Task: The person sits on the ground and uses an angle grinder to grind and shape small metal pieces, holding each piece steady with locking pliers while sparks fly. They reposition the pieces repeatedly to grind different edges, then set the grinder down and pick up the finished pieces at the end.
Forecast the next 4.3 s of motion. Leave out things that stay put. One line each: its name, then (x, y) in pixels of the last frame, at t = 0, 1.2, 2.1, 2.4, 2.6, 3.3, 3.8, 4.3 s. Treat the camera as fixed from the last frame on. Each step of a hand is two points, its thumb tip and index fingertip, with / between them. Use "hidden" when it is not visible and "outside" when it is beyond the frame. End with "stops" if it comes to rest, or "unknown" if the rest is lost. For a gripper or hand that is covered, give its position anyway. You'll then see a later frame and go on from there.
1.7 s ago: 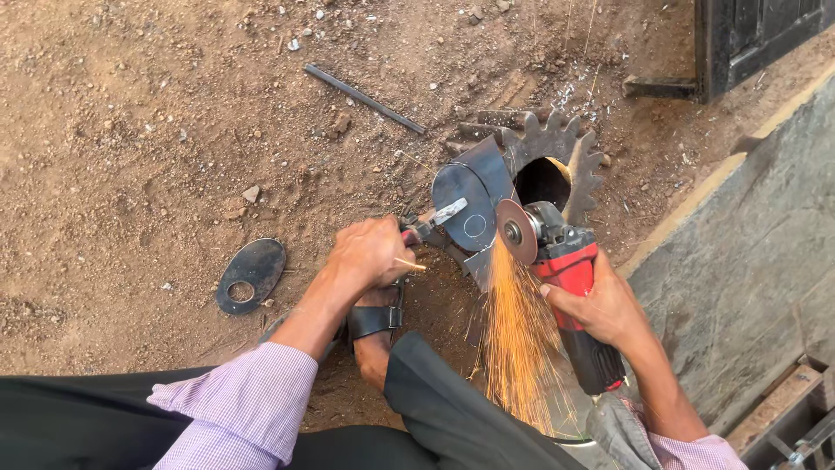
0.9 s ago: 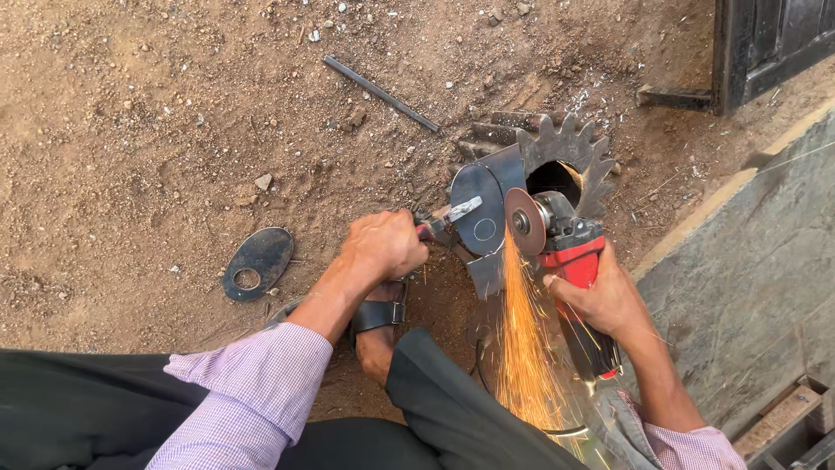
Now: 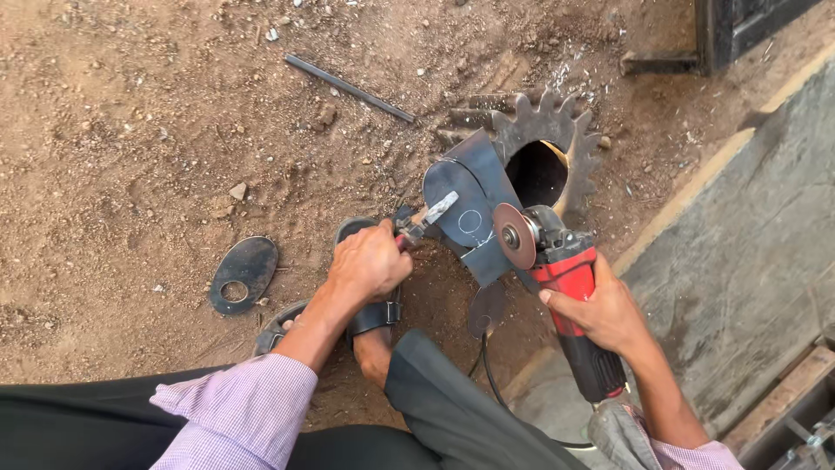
red and black angle grinder: (569, 281) (563, 240) (562, 275) (554, 260) (556, 259) (566, 263) (558, 267) (546, 245)
red-handled pliers: (423, 222) (422, 224) (420, 230) (416, 231) (416, 234) (412, 226) (401, 225) (396, 223)
oval steel plate with chalk circle: (458, 204) (455, 204) (452, 212) (447, 211) (446, 212) (443, 205) (431, 194) (425, 192)
angular steel sheet offcut: (493, 176) (481, 163) (482, 179) (475, 174) (472, 173) (475, 178) (468, 173) (456, 157)
right hand: (545, 293)/(572, 260) (539, 260)/(575, 213) (537, 290)/(569, 256) (530, 280)/(563, 242) (534, 278)/(567, 229) (542, 279)/(567, 238) (532, 282)/(562, 245) (520, 264)/(556, 219)

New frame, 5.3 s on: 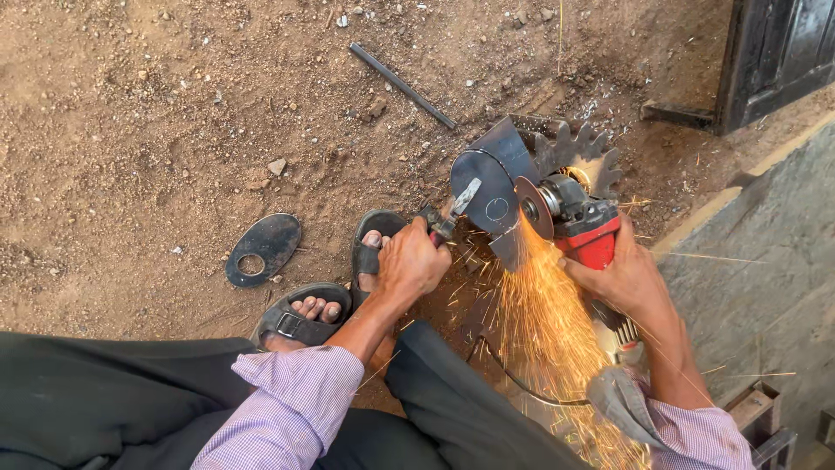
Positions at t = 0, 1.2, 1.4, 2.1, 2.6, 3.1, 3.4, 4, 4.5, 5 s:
red and black angle grinder: (591, 249) (587, 319) (589, 310) (587, 293) (585, 289) (582, 290) (581, 295) (575, 306) (574, 310) (570, 314)
red-handled pliers: (450, 218) (468, 219) (469, 217) (465, 216) (463, 221) (462, 222) (464, 223) (465, 232) stops
oval steel plate with chalk circle: (483, 191) (502, 210) (504, 209) (501, 201) (499, 203) (498, 205) (501, 206) (502, 217) stops
angular steel sheet offcut: (517, 159) (532, 212) (533, 205) (534, 182) (531, 182) (530, 180) (533, 180) (533, 191) (534, 195) (535, 202)
left hand: (440, 243)/(424, 235) (450, 244)/(434, 238) (451, 239)/(432, 234) (446, 235)/(432, 232) (447, 240)/(433, 238) (447, 243)/(433, 239) (450, 245)/(435, 238) (451, 256)/(436, 249) stops
right hand: (568, 266)/(608, 217) (567, 326)/(590, 302) (569, 318)/(592, 292) (563, 297)/(593, 270) (558, 293)/(594, 266) (556, 295)/(595, 268) (555, 300)/(591, 276) (549, 308)/(585, 284) (547, 313)/(585, 289) (542, 318)/(578, 294)

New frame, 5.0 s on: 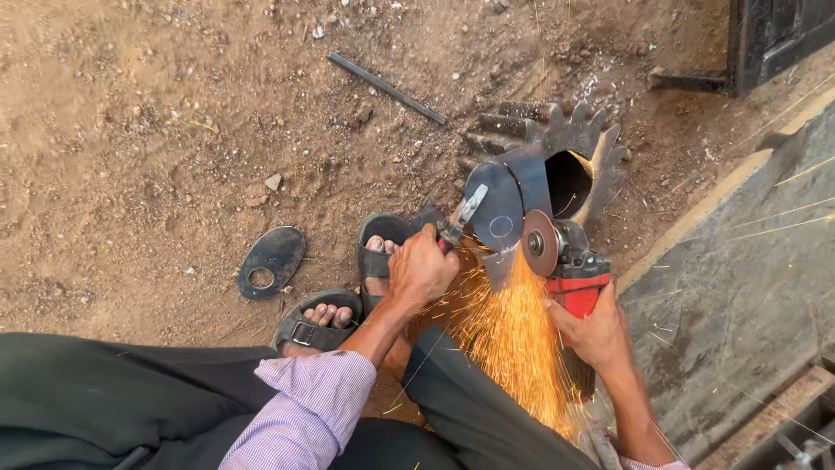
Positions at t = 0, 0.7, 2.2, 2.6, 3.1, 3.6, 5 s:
red and black angle grinder: (578, 298) (596, 294) (615, 300) (635, 342) (651, 372) (596, 348) (570, 327)
red-handled pliers: (458, 223) (453, 215) (394, 189) (436, 159) (523, 275) (442, 249) (449, 246)
oval steel plate with chalk circle: (493, 206) (486, 194) (418, 158) (464, 125) (557, 266) (474, 228) (472, 218)
angular steel sheet offcut: (532, 181) (525, 185) (535, 217) (535, 217) (580, 303) (599, 285) (599, 285)
left hand: (447, 252)/(432, 246) (452, 241)/(438, 246) (417, 209)/(404, 220) (444, 189)/(428, 190) (501, 286)/(488, 272) (452, 270)/(430, 273) (456, 266)/(432, 271)
right hand: (548, 304)/(586, 276) (571, 301)/(601, 272) (596, 298)/(624, 281) (619, 334)/(647, 322) (637, 361)/(667, 355) (582, 343)/(606, 328) (554, 325)/(582, 307)

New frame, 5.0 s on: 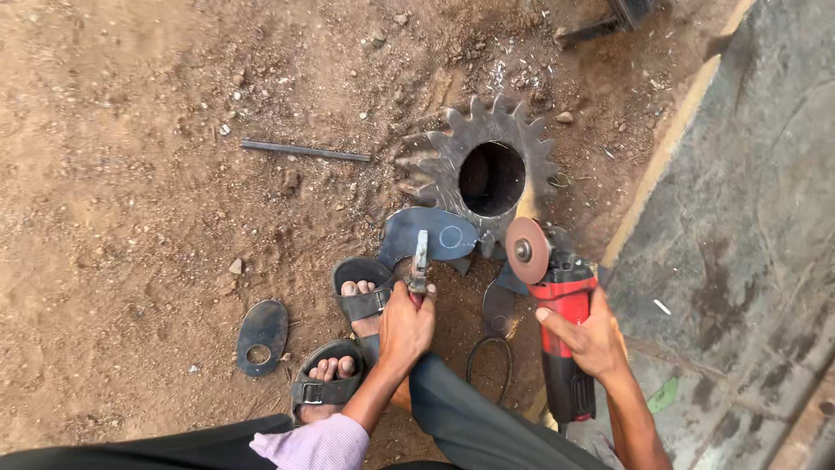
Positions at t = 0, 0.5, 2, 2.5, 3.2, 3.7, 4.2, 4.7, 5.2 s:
red and black angle grinder: (564, 308) (561, 302) (531, 290) (529, 291) (529, 286) (532, 279) (534, 276) (535, 269) (538, 267)
red-handled pliers: (419, 269) (405, 252) (421, 270) (420, 268) (416, 264) stops
oval steel plate with chalk circle: (432, 234) (419, 216) (421, 229) (421, 228) stops
left hand: (431, 286)/(413, 298) (411, 275)/(395, 281) (436, 301)/(419, 299) (435, 300)/(419, 301) (430, 298)/(413, 297) (424, 297)/(406, 293) (421, 295)/(403, 290) stops
right hand: (544, 313)/(572, 283) (541, 306)/(569, 274) (507, 296)/(536, 263) (504, 296)/(535, 261) (504, 291)/(535, 256) (505, 287)/(538, 252) (508, 284)/(537, 249) (510, 279)/(540, 239) (513, 278)/(539, 236)

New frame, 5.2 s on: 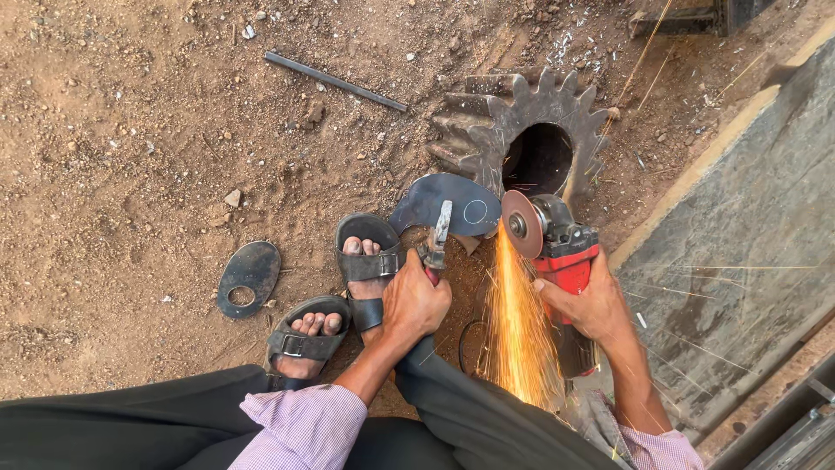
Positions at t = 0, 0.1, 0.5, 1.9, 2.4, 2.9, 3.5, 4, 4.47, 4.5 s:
red and black angle grinder: (566, 278) (566, 277) (567, 277) (566, 282) (569, 276) (570, 271) (568, 276) (551, 296) (554, 288) (554, 287)
left hand: (439, 278)/(420, 269) (440, 278)/(420, 270) (440, 278)/(420, 270) (439, 277)/(419, 267) (436, 274)/(417, 263) (434, 272)/(416, 260) (428, 266)/(408, 251) (432, 274)/(413, 259) stops
right hand: (541, 284)/(573, 246) (541, 284)/(573, 245) (540, 283)/(573, 247) (542, 289)/(577, 250) (543, 284)/(576, 246) (544, 279)/(578, 241) (542, 285)/(573, 246) (527, 302)/(553, 271) (530, 295)/(559, 264) (530, 294)/(560, 262)

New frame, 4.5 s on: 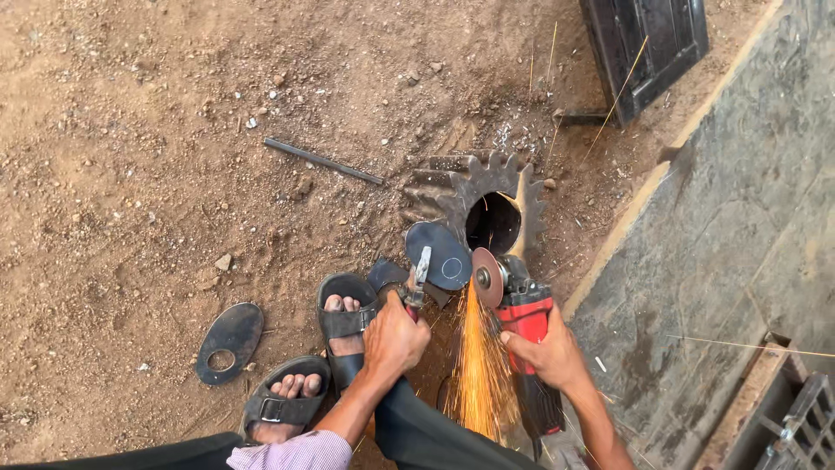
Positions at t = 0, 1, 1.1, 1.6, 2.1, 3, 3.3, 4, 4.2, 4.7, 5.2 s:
red and black angle grinder: (526, 328) (534, 310) (533, 307) (529, 294) (531, 286) (534, 269) (534, 260) (536, 271) (526, 286) (525, 311) (531, 344)
red-handled pliers: (419, 281) (417, 279) (418, 279) (415, 273) (411, 265) (409, 245) (409, 237) (409, 242) (406, 256) (412, 280) (414, 287)
left hand: (416, 317)/(398, 308) (407, 311)/(392, 304) (407, 311)/(391, 303) (399, 301)/(383, 294) (390, 291)/(379, 284) (377, 262)/(371, 260) (372, 250)/(362, 247) (378, 255)/(370, 257) (382, 286)/(372, 280) (402, 318)/(389, 304) (412, 321)/(398, 311)
right hand: (506, 335)/(528, 305) (512, 322)/(536, 281) (512, 321)/(536, 278) (509, 305)/(531, 263) (510, 299)/(531, 259) (515, 286)/(536, 242) (515, 279)/(535, 236) (515, 284)/(532, 245) (507, 298)/(526, 264) (502, 320)/(524, 285) (508, 352)/(531, 318)

